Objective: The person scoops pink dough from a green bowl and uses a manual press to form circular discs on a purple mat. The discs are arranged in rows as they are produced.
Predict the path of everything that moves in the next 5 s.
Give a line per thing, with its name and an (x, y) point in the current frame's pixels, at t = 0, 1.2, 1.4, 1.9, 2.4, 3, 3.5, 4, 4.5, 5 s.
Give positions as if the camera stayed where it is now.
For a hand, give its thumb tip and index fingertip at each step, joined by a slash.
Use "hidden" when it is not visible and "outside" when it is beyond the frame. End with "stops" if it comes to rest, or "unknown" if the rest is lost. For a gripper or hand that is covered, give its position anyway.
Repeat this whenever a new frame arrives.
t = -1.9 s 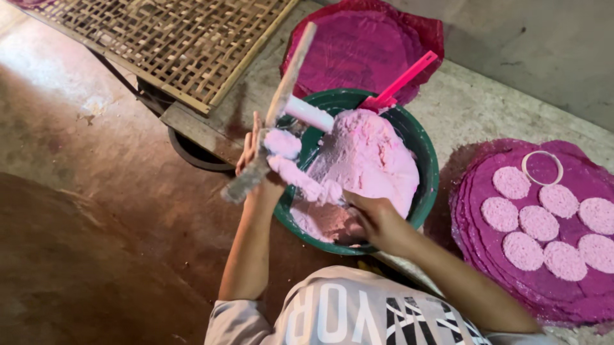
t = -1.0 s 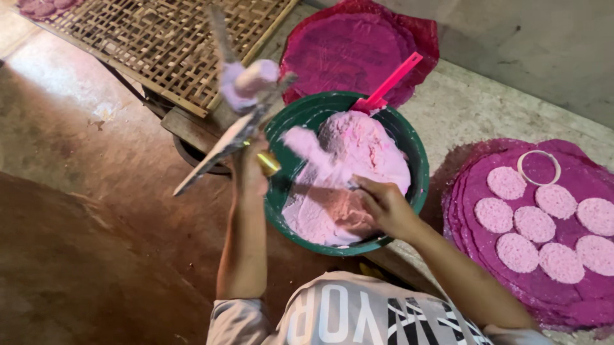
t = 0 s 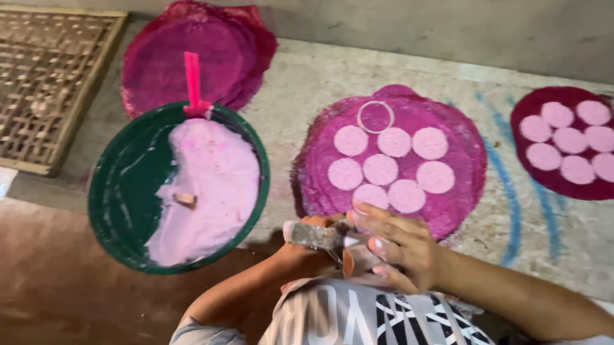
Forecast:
manual dough press with brass nozzle: (343, 244) (484, 199) (453, 196) (393, 187) (420, 164) (383, 163) (385, 157) (394, 161) (389, 158) (451, 187)
white ring mold: (375, 117) (355, 133) (348, 172) (359, 185) (370, 199) stops
left hand: (351, 263)/(364, 234) (328, 167)/(324, 160) (344, 220)/(347, 208) (314, 137)/(343, 131) (354, 116)/(369, 97) (324, 115)/(333, 109) (336, 104)/(344, 103) (339, 115)/(349, 113) (338, 100)/(351, 99) (355, 206)/(357, 181)
right hand: (374, 264)/(365, 234) (450, 250)/(451, 224) (431, 244)/(434, 232) (443, 223)/(398, 218) (464, 178)/(443, 214) (415, 167)/(410, 215) (414, 167)/(419, 204) (417, 169)/(420, 207) (416, 171)/(410, 198) (475, 223)/(433, 205)

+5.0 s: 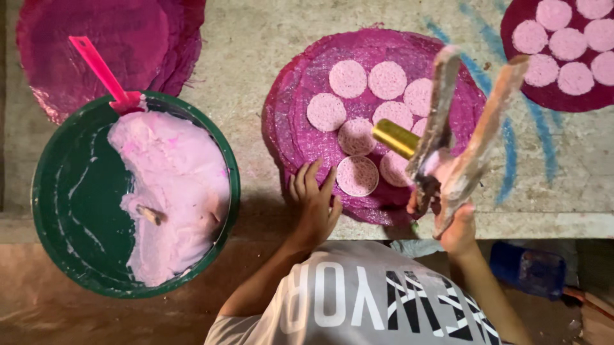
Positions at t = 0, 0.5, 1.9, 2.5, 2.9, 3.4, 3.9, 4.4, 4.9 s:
manual dough press with brass nozzle: (443, 163) (457, 169) (453, 168) (331, 156) (293, 141) (295, 127) (310, 133) (300, 125) (380, 114)
white ring mold: (357, 176) (357, 176) (314, 156) (305, 156) (298, 156) (298, 156) (298, 156) (298, 156) (313, 156)
left hand: (338, 198)/(334, 170) (339, 216)/(337, 186) (327, 181)/(292, 130) (216, 107)/(259, 99) (192, 120)/(217, 119) (202, 104)/(225, 108) (219, 106)/(240, 110) (206, 101)/(231, 104) (328, 179)/(296, 135)
right hand: (477, 210)/(424, 181) (489, 218)/(440, 188) (479, 215)/(432, 187) (381, 144)/(372, 175) (322, 136)/(360, 162) (319, 126)/(340, 135) (333, 127)/(362, 152) (328, 123)/(345, 138) (427, 161)/(387, 156)

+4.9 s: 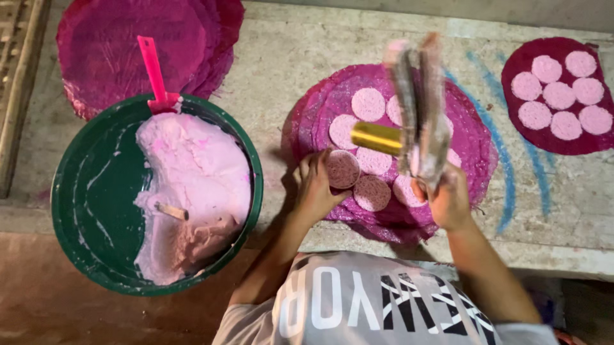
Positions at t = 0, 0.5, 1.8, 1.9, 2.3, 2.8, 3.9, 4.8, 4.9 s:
manual dough press with brass nozzle: (414, 134) (465, 114) (290, 94) (290, 94) (290, 94) (290, 94) (290, 94) (269, 95) (275, 84)
white ring mold: (341, 169) (331, 177) hidden hidden hidden hidden (347, 231) (319, 232) (336, 224)
purple mat with pink discs: (393, 146) (393, 146) (409, 148) (405, 150) (401, 145) (465, 141) (568, 164) stops
left hand: (350, 193)/(326, 148) (342, 203)/(313, 165) (356, 152)/(356, 132) (355, 148)/(351, 132) (361, 141)/(353, 137) (463, 120)/(455, 113) (394, 147)/(386, 134) (308, 229)/(304, 222) (321, 221)/(319, 216)
right hand: (456, 178)/(413, 174) (476, 163)/(441, 169) (497, 132)/(494, 131) (488, 138)/(491, 133) (490, 135)/(495, 132) (604, 134)/(608, 128) (578, 167)/(585, 154) (267, 116)/(273, 109) (285, 96)/(279, 98)

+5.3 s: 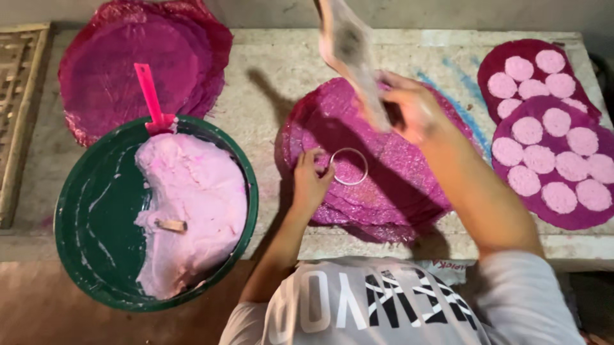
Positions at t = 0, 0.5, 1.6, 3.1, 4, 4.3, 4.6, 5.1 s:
manual dough press with brass nozzle: (347, 48) (341, 249) (165, 312) (9, 319) (56, 278) (45, 288) (44, 288) (49, 285)
wooden-handled dough knife: (170, 225) (170, 225) (170, 225) (170, 225) (146, 198) (159, 200) stops
left hand: (333, 164)/(323, 150) (377, 265)/(383, 245) (149, 331)/(147, 315) (53, 301)/(45, 301) (94, 270)/(79, 263) (85, 273)/(75, 267) (84, 273)/(74, 267) (92, 271)/(78, 265)
right hand: (387, 92)/(370, 83) (398, 269)/(381, 229) (227, 211)/(213, 213) (99, 220)/(98, 216) (148, 218)/(130, 209) (172, 162)/(166, 159) (195, 219)/(187, 213) (190, 227)/(187, 218)

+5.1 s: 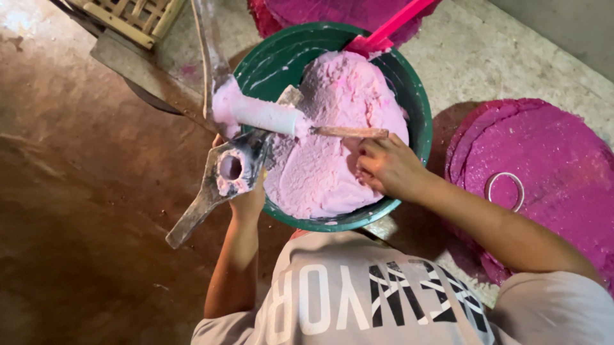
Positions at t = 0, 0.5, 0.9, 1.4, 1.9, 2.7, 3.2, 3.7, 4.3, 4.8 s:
manual dough press with brass nozzle: (230, 156) (232, 156) (231, 157) (233, 158) (238, 157) (191, 132) (291, 151) (279, 161) (292, 161) (274, 160)
wooden-handled dough knife: (343, 132) (343, 132) (343, 132) (325, 120) (339, 126) (372, 140) (374, 147) (379, 149) (383, 183) (380, 169)
left hand: (260, 163)/(257, 151) (261, 163)/(260, 156) (258, 161)/(249, 149) (259, 155)/(236, 136) (261, 156)/(236, 136) (207, 134)/(178, 108) (320, 166)/(309, 125) (297, 167)/(288, 126) (296, 171)/(297, 116) (302, 169)/(289, 128)
right hand: (363, 178)/(364, 168) (452, 135)/(445, 127) (432, 133)/(426, 109) (328, 127)/(331, 124) (332, 121)/(337, 121) (396, 157)/(366, 138) (373, 163)/(367, 155) (417, 176)/(396, 161) (334, 217)/(344, 174) (406, 193)/(385, 173)

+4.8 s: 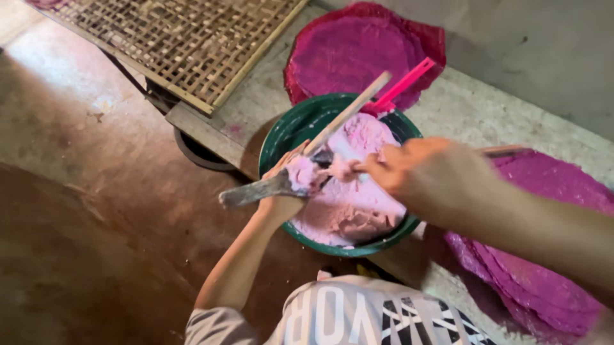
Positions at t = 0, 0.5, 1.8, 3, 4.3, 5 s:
manual dough press with brass nozzle: (297, 174) (300, 172) (281, 143) (328, 160) outside (613, 262)
wooden-handled dough knife: (374, 167) (370, 167) (328, 157) (366, 187) (355, 187) (355, 187)
left hand: (319, 182)/(310, 150) (304, 183)/(302, 149) (293, 144)/(281, 129) (345, 192)/(348, 175) (559, 244)/(572, 204) (571, 182)/(600, 176)
right hand: (393, 180)/(377, 166) (386, 185)/(383, 177) (342, 174)/(325, 145) (419, 214)/(441, 167) outside outside/(590, 308)

